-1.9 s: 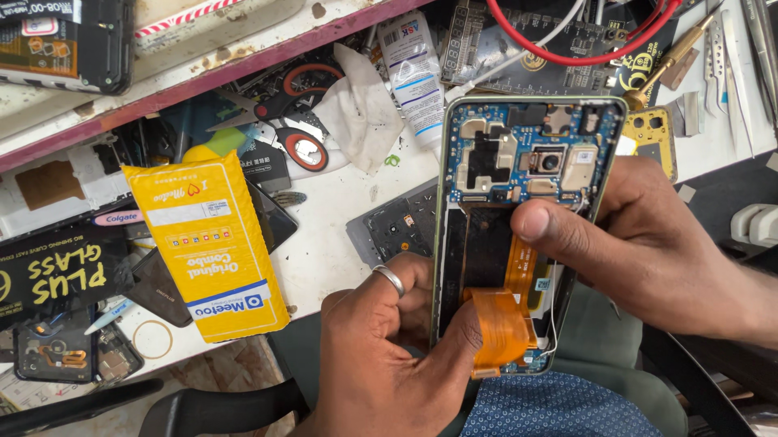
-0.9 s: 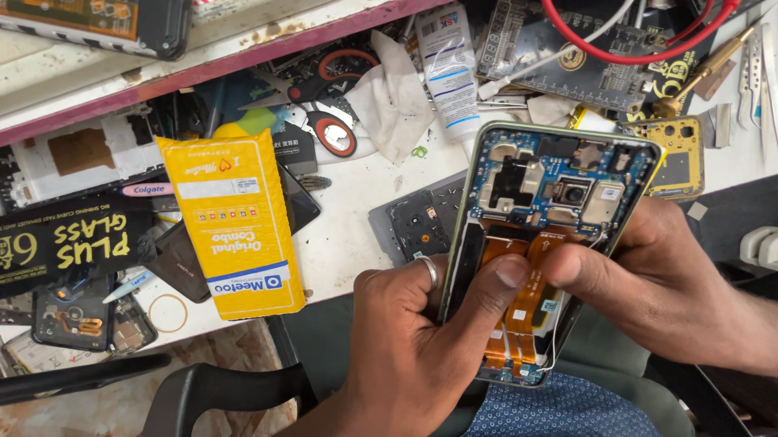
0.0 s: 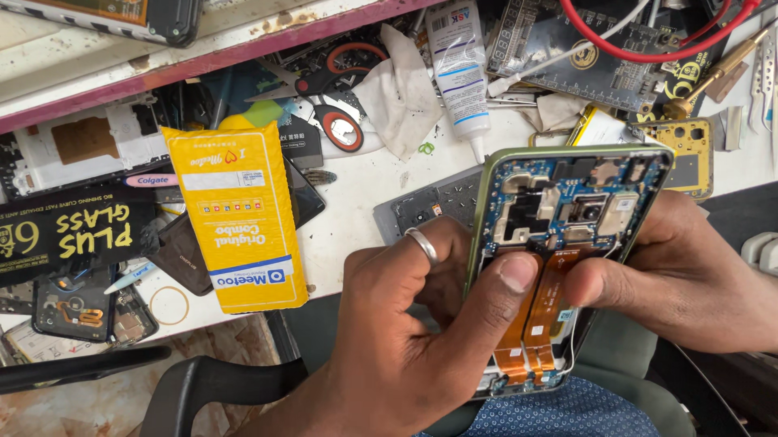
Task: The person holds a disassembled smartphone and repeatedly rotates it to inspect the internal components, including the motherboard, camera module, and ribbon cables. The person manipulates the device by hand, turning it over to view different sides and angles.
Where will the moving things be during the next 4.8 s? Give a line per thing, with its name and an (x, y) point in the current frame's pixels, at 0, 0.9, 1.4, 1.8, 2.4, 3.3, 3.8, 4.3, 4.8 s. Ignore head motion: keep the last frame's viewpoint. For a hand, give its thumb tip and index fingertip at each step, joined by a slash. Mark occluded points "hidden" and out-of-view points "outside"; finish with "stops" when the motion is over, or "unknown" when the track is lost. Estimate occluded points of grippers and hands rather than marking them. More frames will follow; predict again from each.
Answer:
opened green-framed smartphone: (553, 257) (548, 252) (539, 260) (531, 271) (544, 255) (550, 256) (548, 260) (552, 253) (545, 250)
left hand: (522, 264)/(490, 297) (507, 257)/(490, 281) (487, 260)/(496, 265) (483, 262)/(484, 280) (502, 257)/(488, 287) (504, 274)/(492, 278) (499, 274)/(490, 272) (504, 258)/(510, 255) (497, 254)/(494, 222)
right hand: (581, 286)/(528, 253) (565, 288)/(522, 257) (553, 317)/(507, 265) (548, 333)/(513, 288) (550, 303)/(518, 270) (550, 309)/(520, 278) (545, 314)/(518, 268) (553, 305)/(533, 262) (552, 306)/(520, 267)

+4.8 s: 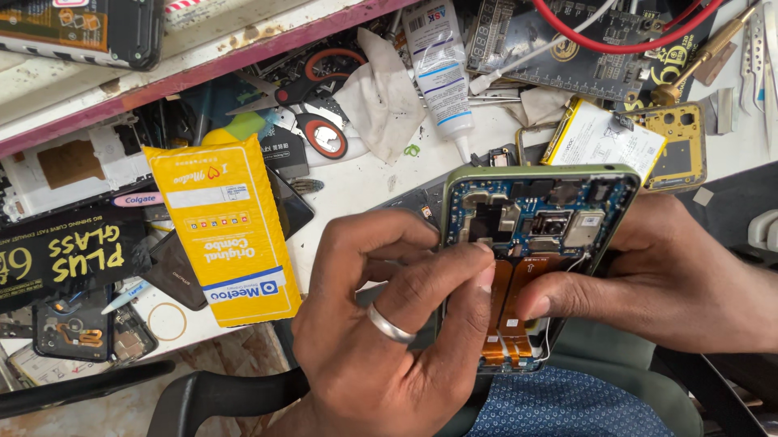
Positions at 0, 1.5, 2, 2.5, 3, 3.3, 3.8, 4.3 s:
opened green-framed smartphone: (532, 255) (540, 258) (534, 255) (526, 254) (516, 255) (512, 253) (511, 257) (513, 263)
left hand: (482, 264)/(474, 235) (482, 260)/(439, 238) (477, 260)/(441, 207) (473, 265)/(449, 203) (474, 257)/(459, 210) (475, 258)/(450, 196) (470, 261)/(455, 225) (485, 264)/(461, 205)
right hand: (546, 309)/(513, 270) (550, 310)/(505, 262) (550, 313)/(514, 275) (536, 326)/(508, 270) (524, 303)/(504, 265) (520, 288)/(507, 271) (519, 309)/(496, 281) (526, 279)/(508, 271)

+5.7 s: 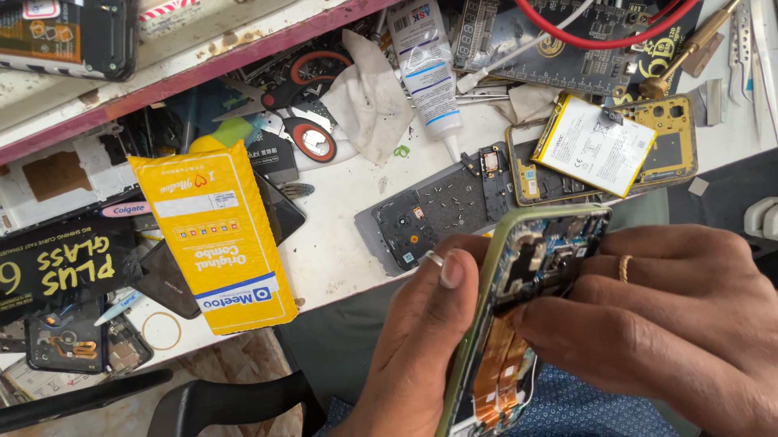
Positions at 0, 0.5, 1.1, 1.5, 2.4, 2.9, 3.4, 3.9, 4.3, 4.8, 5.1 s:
opened green-framed smartphone: (523, 310) (528, 319) (512, 310) (506, 304) (484, 276) (486, 297) (469, 299) (484, 298) (479, 297) (476, 308) (468, 313)
red-capped precision screwdriver: hidden hidden hidden hidden hidden hidden (649, 323) (631, 334) (627, 348) (613, 374) (605, 391)
left hand: (458, 253)/(522, 255) (440, 292)/(534, 261) (408, 290)/(507, 250) (423, 306)/(502, 260) (423, 369)/(469, 233) (414, 315)/(494, 178) (369, 278)/(488, 233) (410, 350)/(467, 234) (409, 330)/(469, 223) (421, 323)/(463, 222) (403, 332)/(460, 244)
right hand: (522, 336)/(532, 307) (558, 375)/(532, 341) (519, 391)/(500, 344) (517, 373)/(508, 327) (493, 370)/(489, 323) (519, 359)/(505, 318) (533, 308)/(527, 260) (531, 320)/(528, 274) (531, 319)/(516, 269) (511, 313)/(512, 277) (512, 330)/(520, 294)

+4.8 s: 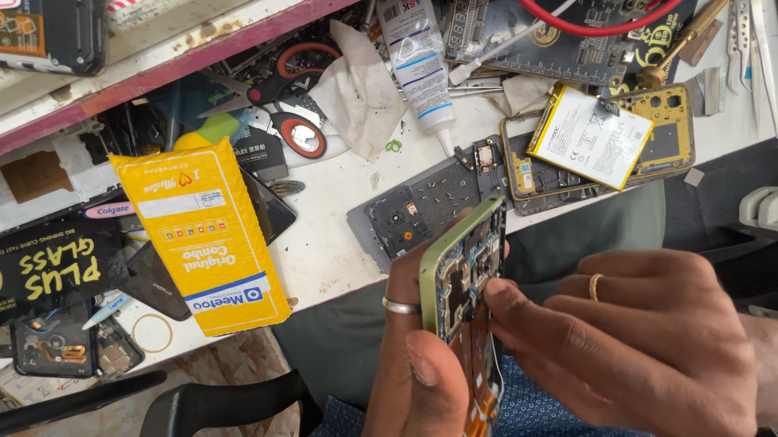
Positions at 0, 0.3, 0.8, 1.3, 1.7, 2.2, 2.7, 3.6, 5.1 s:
opened green-framed smartphone: (466, 310) (458, 315) (437, 303) (465, 304) (463, 299) (461, 297) (378, 261) (420, 271) (483, 234)
red-capped precision screwdriver: (608, 378) (600, 396) (591, 363) (583, 337) (582, 320) (574, 325) (591, 333) (627, 350) (644, 275)
left hand: (405, 330)/(454, 219) (388, 339)/(451, 241) (356, 326)/(423, 221) (399, 338)/(445, 229) (377, 292)/(452, 230) (392, 235)/(460, 193) (265, 202)/(400, 173) (328, 211)/(459, 192) (512, 319)/(495, 226)
right hand: (502, 314)/(502, 278) (503, 332)/(511, 295) (500, 320)/(478, 273) (500, 317)/(506, 283) (500, 325)/(487, 283) (511, 302)/(503, 265) (517, 389)/(508, 368) (520, 321)/(538, 288) (540, 248)/(564, 205)

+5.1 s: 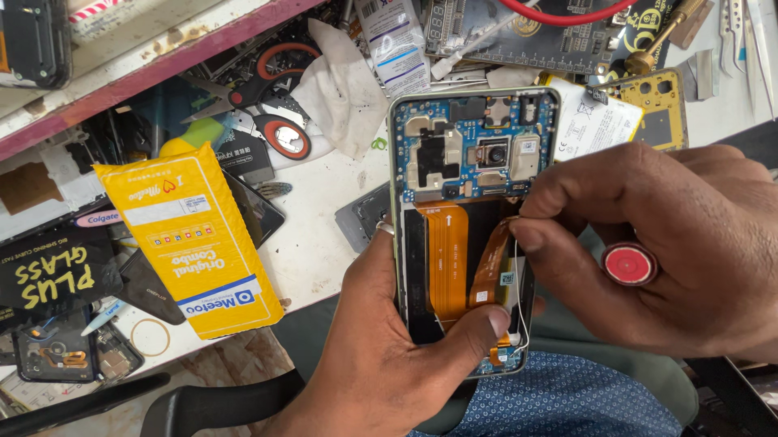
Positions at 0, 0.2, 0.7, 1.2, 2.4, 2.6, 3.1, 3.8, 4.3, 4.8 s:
opened green-framed smartphone: (469, 228) (471, 228) (470, 229) (461, 239) (454, 254) (457, 250) (457, 250) (460, 249) stops
red-capped precision screwdriver: (628, 263) (631, 263) (627, 268) (625, 293) (596, 220) (587, 214) (575, 212) (568, 213) (564, 217) (571, 219)
left hand: (500, 312)/(482, 219) (499, 301)/(486, 219) (483, 280)/(487, 237) (475, 286)/(471, 252) (463, 269)/(458, 298) (458, 274)/(458, 288) (472, 279)/(457, 293) (461, 292)/(455, 270) (465, 288)/(450, 292) (461, 288)/(452, 270)
right hand: (527, 240)/(548, 196) (527, 241)/(544, 198) (517, 247)/(538, 194) (516, 283)/(519, 238) (515, 255)/(514, 234) (512, 252)/(504, 230) (510, 260)/(482, 231) (503, 261)/(489, 238) (496, 261)/(488, 230) (501, 262)/(503, 240)

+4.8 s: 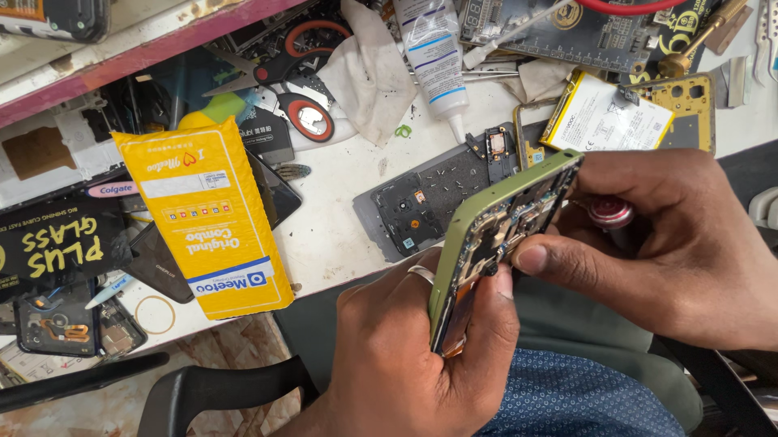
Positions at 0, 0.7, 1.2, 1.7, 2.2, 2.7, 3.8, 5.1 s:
opened green-framed smartphone: (496, 243) (504, 266) (473, 240) (473, 240) (465, 255) (459, 279) (458, 281) (514, 239)
red-capped precision screwdriver: (610, 216) (628, 234) (620, 241) (606, 232) (599, 215) (585, 225) (679, 203) (577, 264)
left hand: (500, 278)/(491, 260) (508, 290)/(511, 267) (485, 248)/(477, 215) (488, 240)/(477, 211) (500, 249)/(479, 207) (494, 252)/(471, 214) (479, 240)/(462, 202) (482, 237)/(461, 214)
right hand: (531, 256)/(534, 234) (535, 280)/(549, 257) (540, 270)/(547, 253) (534, 265)/(538, 249) (531, 256)/(525, 239) (526, 268)/(519, 255) (668, 21)/(617, 81) (516, 284)/(515, 240)

